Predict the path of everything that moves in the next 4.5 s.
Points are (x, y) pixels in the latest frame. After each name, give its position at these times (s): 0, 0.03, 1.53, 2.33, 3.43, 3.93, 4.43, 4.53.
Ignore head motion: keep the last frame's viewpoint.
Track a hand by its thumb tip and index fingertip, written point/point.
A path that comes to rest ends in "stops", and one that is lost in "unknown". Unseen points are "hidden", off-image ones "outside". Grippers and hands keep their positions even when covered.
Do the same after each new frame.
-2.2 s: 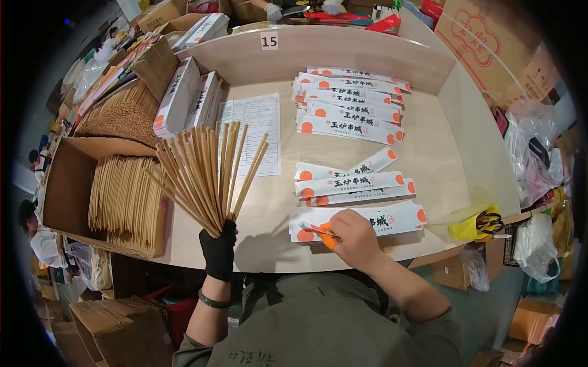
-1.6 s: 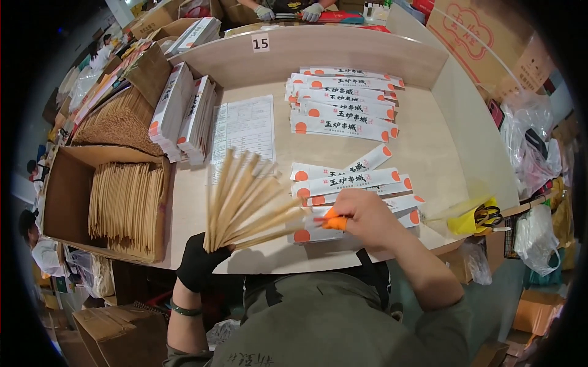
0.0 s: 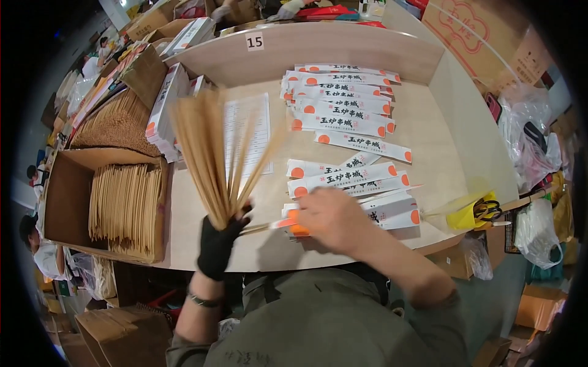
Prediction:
bunch of bamboo chopsticks: (216, 165) (216, 156) (233, 191) (214, 179) (215, 195) (224, 196) (246, 181) (238, 179)
white printed chopstick sleeve: (347, 207) (336, 213) (354, 165) (354, 165) (354, 165) (354, 165) hidden hidden
white printed chopstick sleeve: hidden hidden (356, 208) (345, 186) stops
white printed chopstick sleeve: hidden hidden hidden (361, 215) (368, 206) (363, 200) (340, 160) (340, 160)
left hand: (246, 218)/(246, 212) (253, 209)/(254, 203) (230, 229)/(228, 222) (230, 223)/(230, 224) (215, 236)/(209, 227) (229, 231)/(226, 224) (235, 215)/(231, 212) (236, 217)/(234, 216)
right hand: (304, 228)/(308, 215) (295, 231)/(298, 215) (320, 225)/(324, 219) (323, 228)/(329, 225) (327, 223)/(333, 217) (317, 220)/(317, 211) (323, 240)/(320, 229) (324, 240)/(321, 230)

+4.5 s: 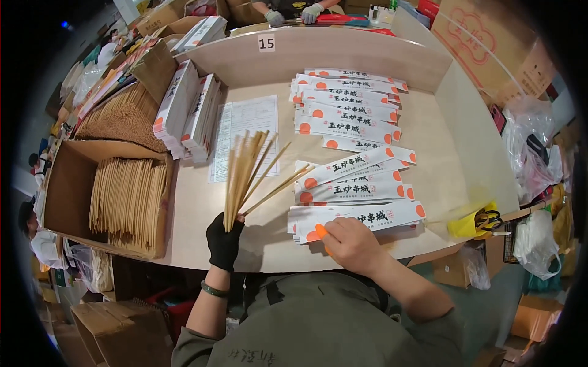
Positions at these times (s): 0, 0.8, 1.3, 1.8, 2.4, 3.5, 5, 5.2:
bunch of bamboo chopsticks: (243, 179) (230, 194) (226, 151) (235, 179) (240, 201) (248, 163) (244, 158) (231, 164)
white printed chopstick sleeve: (364, 220) (370, 206) (348, 188) (354, 171) (354, 171) hidden hidden hidden
white printed chopstick sleeve: hidden hidden hidden (367, 220) (375, 205) (344, 172) stops
white printed chopstick sleeve: hidden hidden hidden hidden hidden (366, 220) (353, 186) (353, 186)
left hand: (240, 217)/(237, 217) (228, 238)/(224, 237) (249, 202)/(249, 203) (239, 226)/(239, 227) (225, 242)/(225, 242) (249, 210)/(251, 212) (247, 204)/(251, 206) (245, 209)/(246, 210)
right hand: (328, 244)/(325, 234) (332, 217)/(341, 214) (312, 223)/(313, 214) (327, 232)/(332, 226) (337, 210)/(345, 208) (334, 243)/(333, 235) (330, 241)/(327, 233) (332, 240)/(332, 236)

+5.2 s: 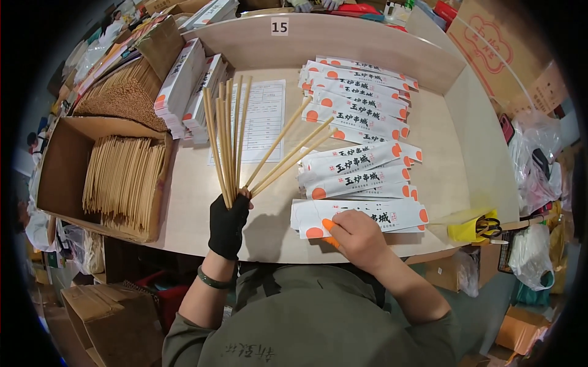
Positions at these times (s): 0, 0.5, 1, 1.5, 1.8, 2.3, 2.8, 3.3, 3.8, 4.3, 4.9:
bunch of bamboo chopsticks: (234, 147) (219, 161) (231, 165) (254, 163) (220, 155) (224, 182) (231, 144) (234, 148) (234, 172) (238, 176) (232, 169)
white printed chopstick sleeve: (366, 221) (385, 204) (373, 201) (358, 169) (358, 169) (358, 169) (358, 169) hidden hidden hidden hidden
white printed chopstick sleeve: hidden hidden hidden hidden (370, 220) (391, 203) (361, 213) (376, 159) stops
white printed chopstick sleeve: hidden hidden hidden hidden hidden hidden hidden (367, 218) (387, 193) (381, 198) (387, 198)
left hand: (245, 194)/(247, 196) (226, 209)/(223, 209) (231, 206)/(231, 206) (232, 198)/(232, 193) (232, 198)/(235, 201) (226, 218)/(225, 216) (266, 200)/(276, 195) (234, 189)/(243, 189) (227, 217)/(226, 218) (223, 223)/(222, 223) (219, 219)/(219, 215)
right hand: (333, 233)/(334, 229) (349, 202)/(359, 202) (335, 212)/(340, 206) (327, 233)/(328, 222) (328, 235)/(329, 228) (347, 200)/(354, 198) (305, 217)/(303, 204) (330, 233)/(332, 229) (341, 196)/(354, 195) (340, 209)/(347, 203) (344, 207)/(351, 202)

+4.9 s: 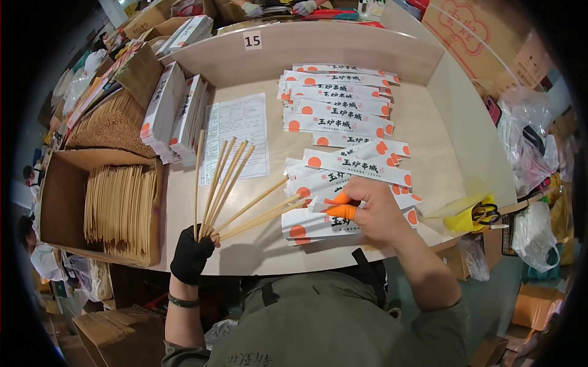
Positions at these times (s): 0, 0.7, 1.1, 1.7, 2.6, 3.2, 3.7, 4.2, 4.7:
bunch of bamboo chopsticks: (221, 188) (242, 152) (232, 166) (231, 190) (243, 207) (264, 172) (249, 173) (239, 199) (244, 216)
white printed chopstick sleeve: (367, 202) (330, 210) (349, 170) stops
white printed chopstick sleeve: hidden hidden (350, 221) (358, 224) (361, 217) (331, 179) stops
white printed chopstick sleeve: hidden hidden hidden hidden hidden hidden (350, 224) (352, 226) (358, 211)
left hand: (214, 237)/(213, 233) (257, 199)/(267, 195) (239, 210)/(247, 210) (227, 232)/(231, 234) (215, 245)/(212, 244) (283, 216)/(287, 219) (247, 217)/(254, 213) (231, 239)/(236, 238) (218, 249)/(218, 247)
right hand: (331, 214)/(337, 208) (292, 230)/(294, 223) (323, 242)/(320, 236) (320, 232)/(326, 229) (322, 232)/(328, 225) (338, 238)/(329, 205) (325, 248)/(327, 244) (315, 234)/(323, 231) (323, 224)/(331, 223)

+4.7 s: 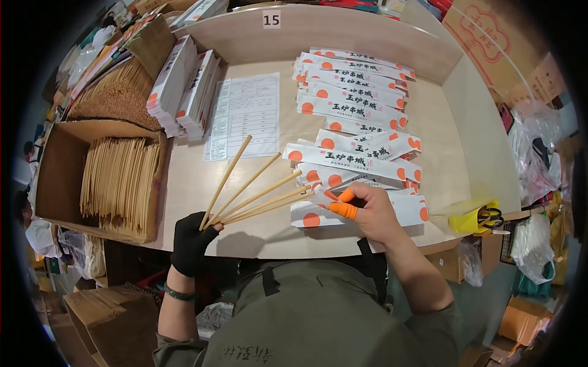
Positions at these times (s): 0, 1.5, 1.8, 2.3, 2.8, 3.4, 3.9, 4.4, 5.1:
bunch of bamboo chopsticks: (250, 195) (264, 212) (186, 121) hidden hidden hidden hidden hidden hidden
bunch of bamboo chopsticks: hidden hidden hidden hidden (120, 156) (273, 219) (268, 225) (262, 217) (255, 216)
white printed chopstick sleeve: (369, 199) (364, 181) hidden hidden hidden hidden hidden hidden hidden
white printed chopstick sleeve: hidden (377, 199) (330, 159) (338, 113) (346, 124) stops
left hand: (220, 227)/(220, 225) (230, 235)/(230, 229) (203, 165)/(220, 160) (143, 202)/(124, 195) (132, 187)/(128, 184) (280, 223)/(273, 210) (279, 230)/(269, 212) (279, 219)/(273, 207) (256, 210)/(260, 195)
right hand: (333, 209)/(341, 208) (337, 209)/(345, 207) (289, 183)/(286, 171) (358, 142)/(354, 118) (318, 191)/(308, 173) (247, 233)/(250, 196) (249, 236)/(245, 214) (237, 239)/(254, 181) (233, 227)/(242, 182)

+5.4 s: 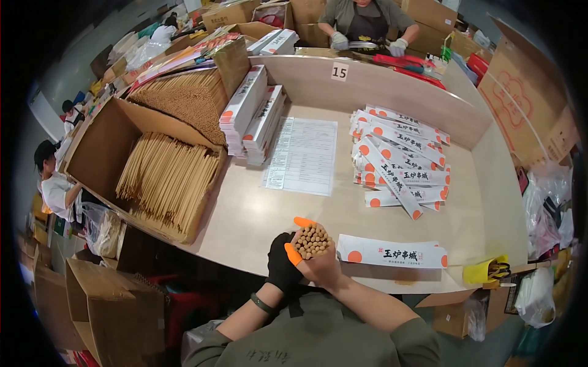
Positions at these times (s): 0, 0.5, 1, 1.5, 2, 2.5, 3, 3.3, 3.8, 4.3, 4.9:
bunch of bamboo chopsticks: (311, 244) (280, 196) (283, 197) (270, 209) (267, 226) (271, 237) (280, 173) (282, 188) (276, 207) (274, 210) (285, 214)
white printed chopstick sleeve: hidden hidden (392, 255) (394, 257) (403, 248) (405, 249) (391, 232) (396, 216) stops
white printed chopstick sleeve: hidden hidden hidden hidden hidden hidden hidden (399, 257) (406, 250) stops
left hand: (313, 255)/(306, 239) (314, 251)/(313, 231) (308, 246)/(312, 237) (285, 249)/(280, 245) (269, 255)/(263, 245) (260, 245)/(251, 236) (316, 231)/(313, 220) (299, 239)/(301, 228) (280, 245)/(276, 239) (275, 254)/(272, 245) (269, 248)/(265, 234)
right hand: (288, 252)/(297, 221) (334, 250)/(345, 222) (369, 268)/(365, 256) (364, 267)/(367, 257) (369, 251)/(374, 250) (373, 253)/(375, 245) (361, 253)/(363, 243) (367, 268)/(369, 261) (369, 252)/(376, 252) (377, 244)/(382, 245) (374, 254)/(379, 248)

